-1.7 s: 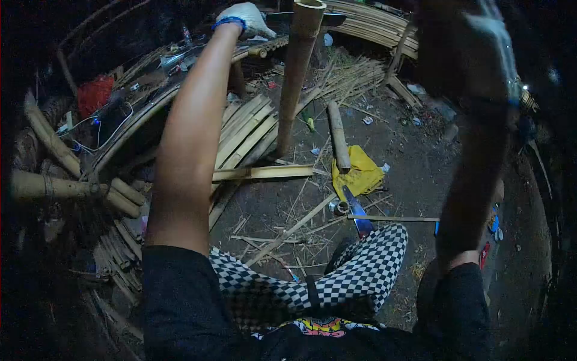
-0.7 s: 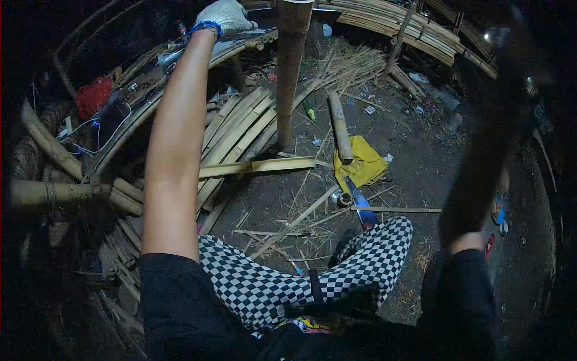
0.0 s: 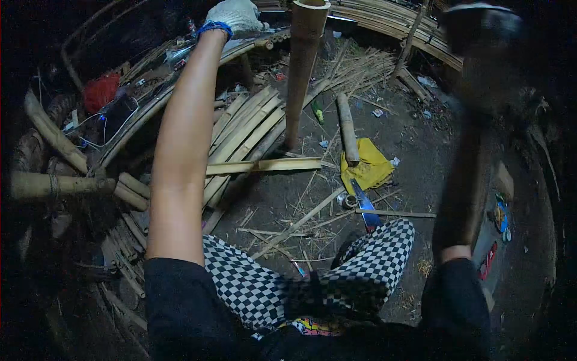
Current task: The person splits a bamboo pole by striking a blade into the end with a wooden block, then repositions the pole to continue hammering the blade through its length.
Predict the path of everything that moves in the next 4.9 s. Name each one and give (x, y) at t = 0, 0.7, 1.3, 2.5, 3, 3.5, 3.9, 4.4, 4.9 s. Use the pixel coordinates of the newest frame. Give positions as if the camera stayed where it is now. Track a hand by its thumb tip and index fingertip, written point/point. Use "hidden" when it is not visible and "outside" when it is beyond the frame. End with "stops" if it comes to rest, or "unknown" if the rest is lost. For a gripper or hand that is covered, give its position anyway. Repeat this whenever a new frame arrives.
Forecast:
long bamboo pole: (299, 72) (301, 69) (308, 75) (314, 69) (303, 83) (223, 120) (243, 174) (258, 199) (267, 203)
dark-handled machete: (282, 16) (284, 12) (303, 17) (309, 12) (286, 27) (182, 132) (204, 183) (238, 211) (259, 228)
long wooden block: (482, 50) (425, 45) (362, 44) (390, 25) (323, 60) (338, 156) (323, 188) (319, 179) (333, 175)
left hand: (257, 27)/(246, 21) (270, 20)/(253, 12) (288, 27)/(277, 8) (279, 23)/(270, 13) (256, 48)/(250, 43) (196, 158)/(189, 160) (232, 220)/(228, 225) (231, 256)/(229, 245) (223, 259)/(226, 249)
right hand: (401, 44)/(423, 11) (380, 64)/(401, 46) (360, 77)/(383, 14) (378, 28)/outside (342, 112)/(352, 64) (323, 186)/(318, 184) (311, 182)/(305, 185) (320, 168)/(314, 170) (334, 165)/(327, 166)

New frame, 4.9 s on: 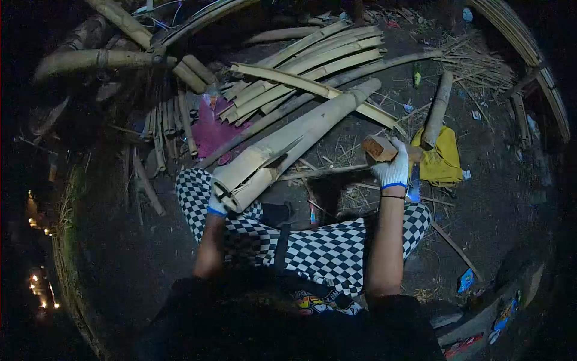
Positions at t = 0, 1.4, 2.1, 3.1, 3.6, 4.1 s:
long bamboo pole: (296, 140) (307, 3) outside outside (322, 2) outside
dark-handled machete: (273, 162) outside hidden outside outside outside
long wooden block: (386, 149) (396, 158) (393, 159) hidden hidden outside
left hand: (216, 179)/(227, 169) outside outside outside outside outside
right hand: (394, 138)/(385, 133) (405, 148)/(394, 142) (397, 147)/(389, 143) unknown

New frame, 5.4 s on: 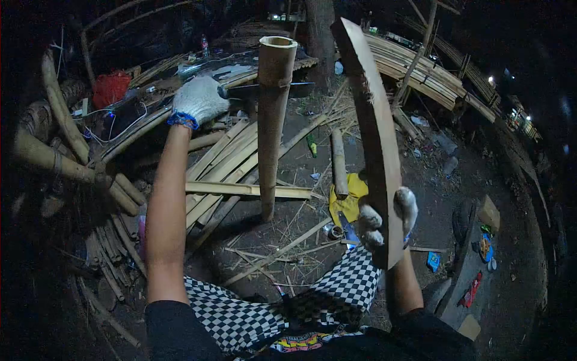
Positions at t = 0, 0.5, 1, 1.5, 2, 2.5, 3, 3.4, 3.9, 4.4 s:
long bamboo pole: (271, 125) (272, 123) (272, 122) (275, 121) (277, 125) (280, 127) (229, 140) (197, 171) (203, 180) (230, 138)
dark-handled machete: (254, 86) (258, 85) (257, 85) (259, 82) (263, 94) (266, 93) (240, 130) (178, 180) (193, 193) (196, 109)
long wooden block: (374, 140) (359, 156) (493, 95) (436, 109) (353, 129) (328, 139) (328, 199) (313, 238) (312, 234) (319, 232)
left hand: (222, 102)/(215, 98) (225, 100)/(218, 96) (231, 99)/(220, 92) (232, 94)/(222, 86) (241, 96)/(229, 82) (248, 97)/(236, 81) (185, 117)/(179, 107) (156, 133)/(146, 125) (174, 136)/(165, 124) (184, 119)/(172, 110)
right hand: (408, 188)/(370, 179) (392, 194)/(360, 182) (438, 71)/(455, 61) (448, 113)/(448, 100) (361, 145)/(357, 148) (339, 156)/(338, 160) (314, 227)/(317, 227) (309, 234)/(305, 237) (310, 230)/(306, 234) (312, 229)/(308, 232)

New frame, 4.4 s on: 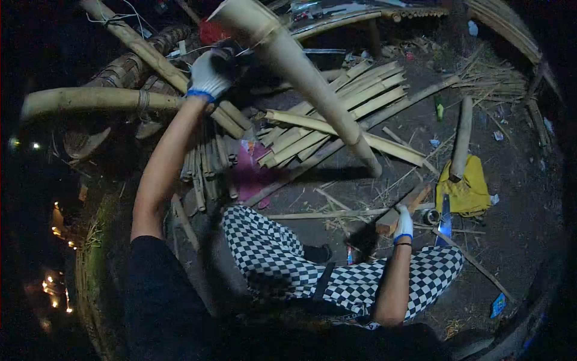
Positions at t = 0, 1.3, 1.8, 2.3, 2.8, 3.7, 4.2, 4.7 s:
long bamboo pole: (307, 81) (337, 69) (347, 88) (355, 82) (360, 67) (357, 66) (353, 66) (353, 70)
dark-handled machete: (261, 51) (303, 16) (311, 38) (327, 36) (337, 51) (335, 55) (330, 60) (330, 66)
long wooden block: (406, 210) hidden (356, 42) (351, 27) hidden hidden (473, 31) (406, 99)
left hand: (246, 64)/(234, 56) (283, 35)/(277, 24) (304, 59)/(292, 54) (313, 64)/(302, 54) (330, 76)/(311, 75) (326, 76)/(309, 77) (317, 78)/(300, 73) (314, 84)/(298, 73)

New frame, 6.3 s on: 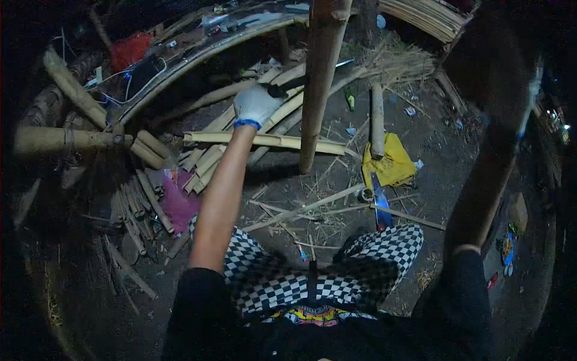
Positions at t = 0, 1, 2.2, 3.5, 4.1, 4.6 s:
long bamboo pole: (318, 79) (312, 75) (306, 87) (302, 90) (295, 84) (323, 82)
dark-handled machete: (299, 81) (293, 87) (289, 95) (288, 97) (277, 101) (296, 99)
long wooden block: (491, 54) (354, 102) (342, 111) (360, 105) (362, 165) (365, 161)
left hand: (287, 94)/(269, 91) (277, 94)/(264, 95) (265, 92)/(256, 91) (264, 98)/(255, 93) (257, 95)/(249, 93) (274, 102)/(261, 91)
right hand: (477, 51)/(489, 33) (357, 123)/(361, 93) (346, 138)/(355, 108) (354, 143)/(368, 119) (356, 176)/(357, 172) (364, 175)/(362, 172)

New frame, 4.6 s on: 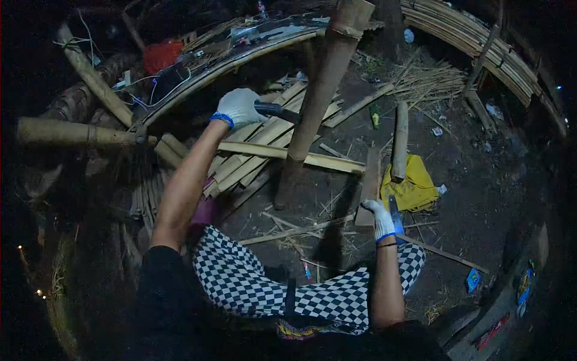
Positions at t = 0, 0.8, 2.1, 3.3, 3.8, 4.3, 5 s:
long bamboo pole: (317, 97) (306, 100) (285, 102) (290, 88) (282, 94) (290, 102) (288, 104)
dark-handled machete: (288, 116) (278, 107) (266, 126) (270, 124) (263, 141) stops
long wooden block: (370, 185) (373, 149) (353, 173) (362, 165) (366, 157) (505, 154) (326, 140)
left hand: (265, 118)/(255, 107) (257, 109)/(246, 99) (244, 142)/(235, 143) (257, 148)/(246, 148) (255, 158)/(245, 161) (249, 156)/(238, 155) (243, 148)/(236, 151)
right hand: (366, 201)/(366, 197) (357, 204)/(379, 184) (346, 204)/(353, 194) (351, 204)/(366, 189) (342, 213)/(344, 208) (482, 165)/(462, 128) (327, 199)/(334, 200)

